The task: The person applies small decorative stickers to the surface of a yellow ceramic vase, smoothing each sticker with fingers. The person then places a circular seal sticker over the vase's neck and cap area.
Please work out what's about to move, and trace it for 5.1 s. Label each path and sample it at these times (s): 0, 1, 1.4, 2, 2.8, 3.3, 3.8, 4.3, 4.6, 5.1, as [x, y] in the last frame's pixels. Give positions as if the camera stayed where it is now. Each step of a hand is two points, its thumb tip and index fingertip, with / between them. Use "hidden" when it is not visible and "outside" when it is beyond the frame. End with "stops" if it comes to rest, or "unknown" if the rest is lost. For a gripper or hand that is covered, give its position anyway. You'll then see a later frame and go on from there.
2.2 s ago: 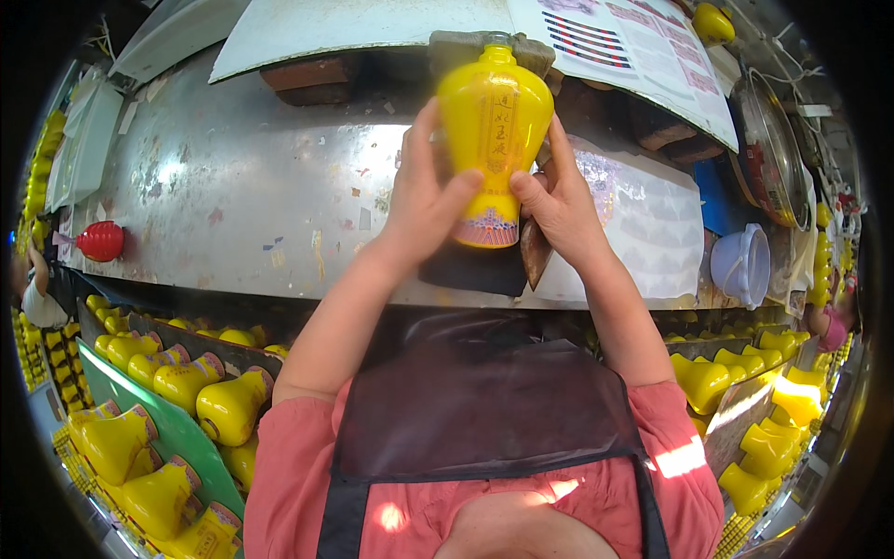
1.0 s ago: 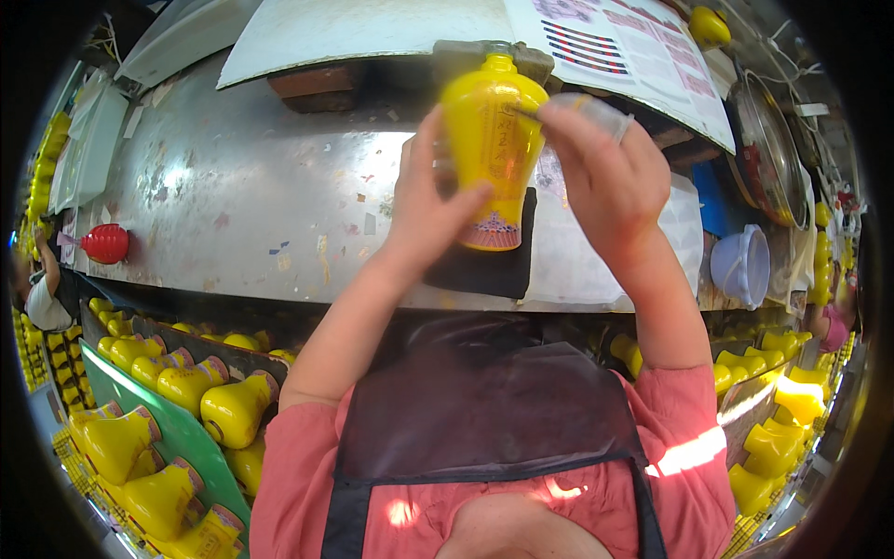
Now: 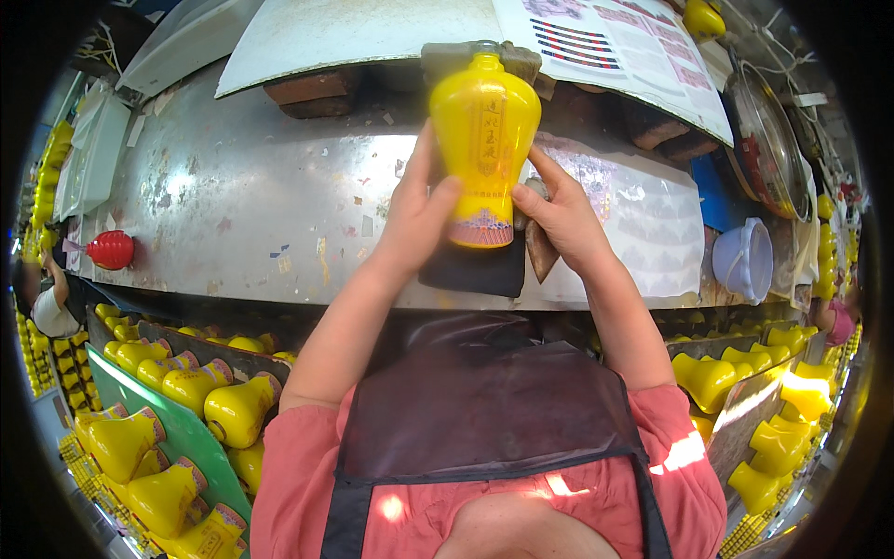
brown flat scraper: [539, 249] [555, 107] [554, 146] [535, 194] [545, 199] [542, 202] [538, 206] [498, 50] [499, 54] [480, 120]
left hand: [453, 184]/[434, 128] [488, 167]/[430, 92] [489, 100]/[465, 71] [472, 85]/[470, 73] [466, 97]/[470, 79] [468, 85]/[469, 81] [446, 102]/[465, 88] [467, 115]/[457, 83] [476, 102]/[463, 74] [457, 70]/[475, 71]
right hand: [512, 186]/[519, 137] [536, 126]/[552, 91] [553, 88]/[542, 75] [502, 140]/[495, 88] [508, 141]/[501, 86] [503, 145]/[502, 86] [497, 140]/[498, 88] [503, 60]/[500, 35] [510, 58]/[503, 34] [509, 192]/[477, 166]

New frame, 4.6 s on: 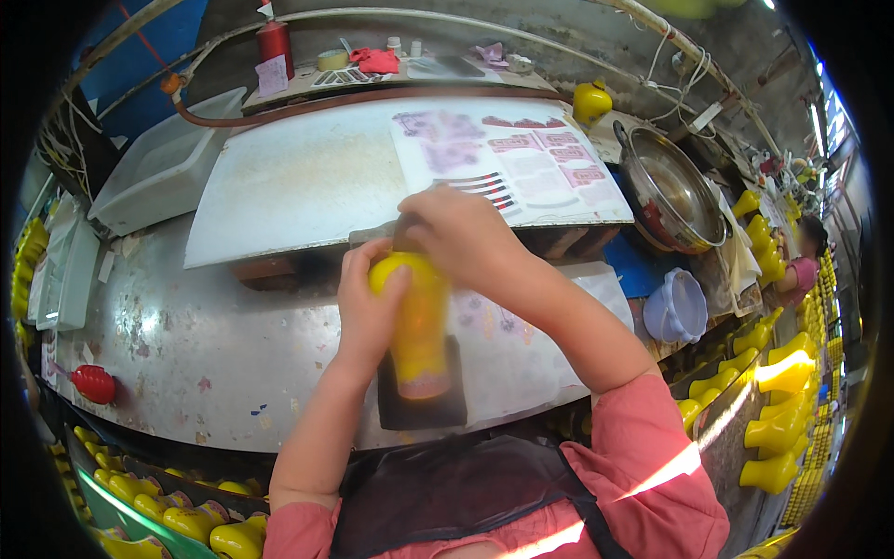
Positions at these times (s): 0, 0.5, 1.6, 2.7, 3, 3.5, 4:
brown flat scraper: [409, 232] [401, 298] [454, 315] [426, 225] [426, 243] [410, 324] [434, 337]
left hand: [399, 273]/[386, 247] [379, 249]/[395, 245] [376, 281]/[378, 254] [414, 300]/[369, 253] [404, 270]/[387, 247] [362, 258]/[377, 245] [374, 264]/[388, 248]
right hand: [418, 233]/[410, 214] [435, 348]/[404, 337] [456, 317]/[468, 298] [425, 229]/[423, 204] [424, 250]/[429, 228] [404, 270]/[422, 255] [408, 277]/[418, 249]

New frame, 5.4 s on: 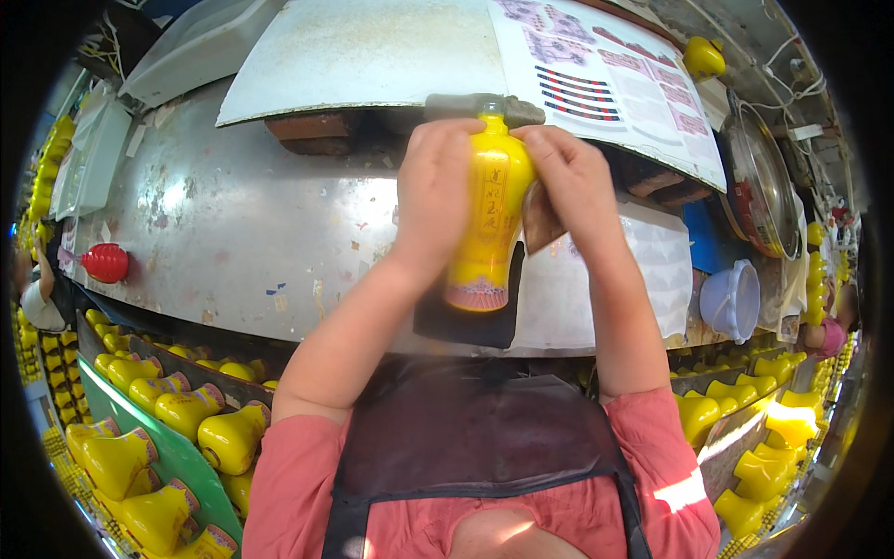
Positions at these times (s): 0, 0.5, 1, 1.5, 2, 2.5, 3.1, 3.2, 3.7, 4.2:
brown flat scraper: [541, 224] [511, 152] [497, 229] [484, 295] [518, 252] [527, 158] [496, 122] [497, 121] [534, 118] [509, 244]
left hand: [458, 136]/[473, 130] [450, 131]/[474, 127] [420, 120]/[478, 118] [465, 145]/[469, 124] [455, 142]/[466, 124] [501, 203]/[461, 128] [505, 209]/[450, 124] [504, 207]/[451, 123] [468, 134]/[470, 128] [454, 160]/[442, 130]
right hand: [534, 133]/[523, 133] [534, 179]/[518, 160] [484, 303]/[455, 286] [523, 286]/[511, 286] [526, 256]/[535, 238] [540, 153]/[550, 126] [499, 106]/[490, 88] [500, 107]/[494, 86] [541, 126]/[538, 105] [519, 245]/[528, 222]

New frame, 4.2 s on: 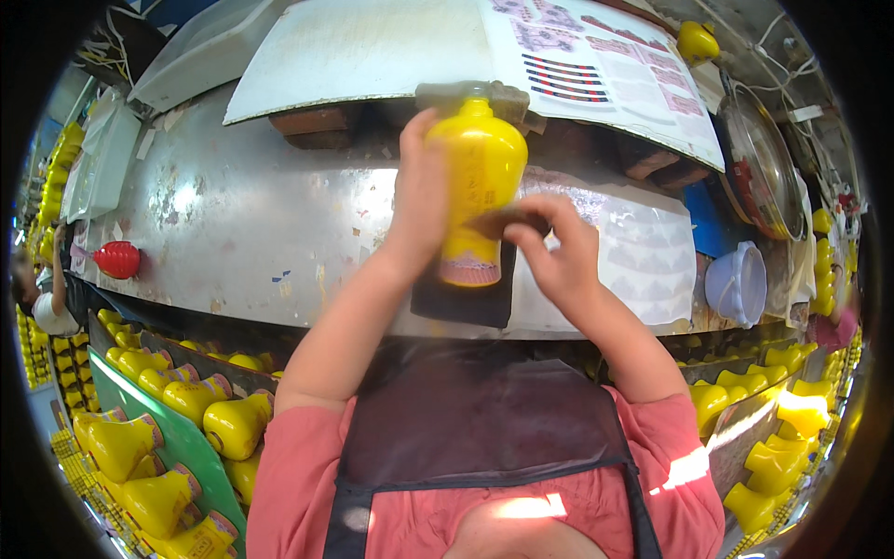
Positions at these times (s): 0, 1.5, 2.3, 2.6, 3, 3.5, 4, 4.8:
brown flat scraper: [500, 222] [570, 202] [606, 304] [597, 319] [594, 296] [593, 336] [590, 378] [569, 334]
purple lotus flower decal: [582, 221] [582, 221] [582, 221] [591, 230] [599, 229] [593, 265] [577, 303] [486, 164]
left hand: [444, 144]/[435, 118] [471, 263]/[429, 183] [462, 209]/[427, 150] [465, 205]/[435, 150] [466, 200]/[423, 143] [462, 185]/[422, 132] [468, 177]/[445, 129] [443, 164]/[435, 133]
right hand: [511, 223]/[517, 200] [581, 204]/[581, 177] [601, 246]/[598, 233] [606, 273]/[604, 257] [605, 249]/[603, 237] [571, 316]/[588, 286] [586, 332]/[586, 320] [512, 218]/[490, 188]

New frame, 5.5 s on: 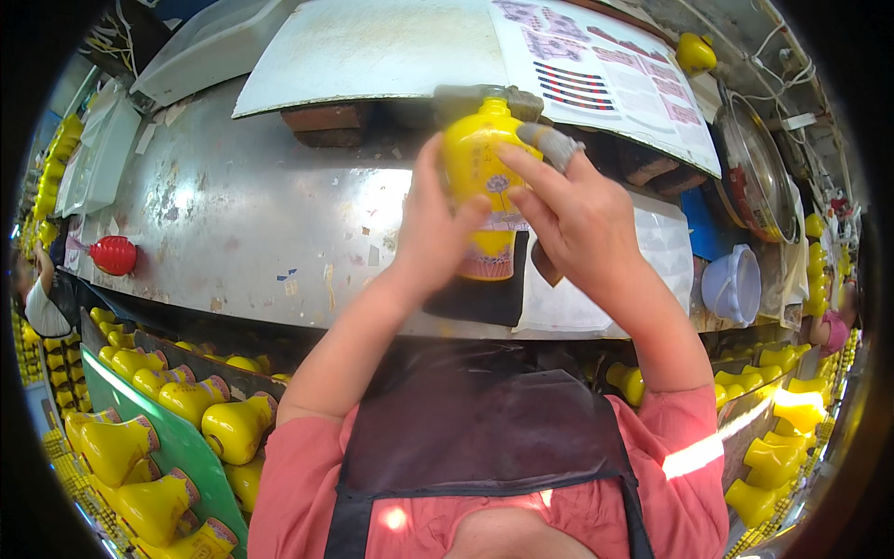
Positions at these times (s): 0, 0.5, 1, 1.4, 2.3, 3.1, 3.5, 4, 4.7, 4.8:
brown flat scraper: [546, 263] [544, 241] [546, 270] [532, 277] [531, 270] [546, 283] [529, 282] [527, 283] [542, 266] [542, 263]
left hand: [489, 197]/[440, 137] [497, 211]/[446, 143] [459, 204]/[437, 151] [466, 210]/[438, 151] [487, 216]/[441, 154] [458, 206]/[435, 152] [474, 197]/[434, 140] [482, 208]/[438, 142] [448, 199]/[437, 150] [452, 202]/[438, 149]
right hand: [516, 204]/[504, 158] [513, 175]/[506, 116] [516, 215]/[538, 149] [507, 217]/[535, 154] [505, 209]/[540, 150] [524, 217]/[539, 155] [509, 211]/[542, 154] [502, 216]/[541, 153] [525, 196]/[549, 139] [525, 193]/[548, 135]

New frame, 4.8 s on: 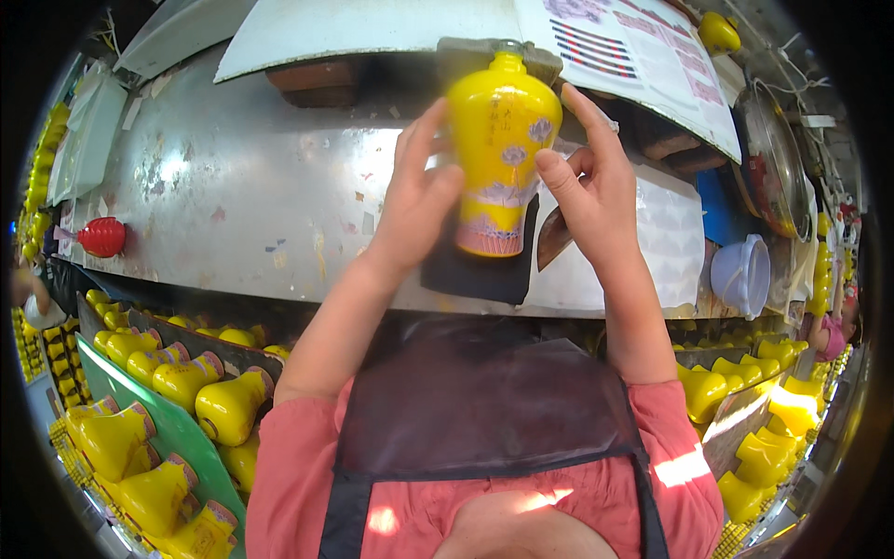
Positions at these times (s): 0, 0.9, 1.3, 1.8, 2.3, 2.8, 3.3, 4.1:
brown flat scraper: [553, 239] [542, 208] [549, 207] [562, 204] [566, 248] [536, 258] [542, 257] [546, 104]
left hand: [455, 167]/[440, 108] [508, 165]/[475, 82] [507, 169]/[458, 85] [511, 166]/[459, 81] [482, 161]/[447, 89] [497, 178]/[500, 106] [502, 182]/[499, 103] [493, 180]/[473, 89]
right hand: [538, 160]/[564, 99] [504, 119]/[537, 85] [518, 137]/[500, 88] [529, 137]/[510, 81] [538, 167]/[555, 115] [513, 181]/[549, 119] [521, 183]/[550, 118] [557, 135]/[544, 108]

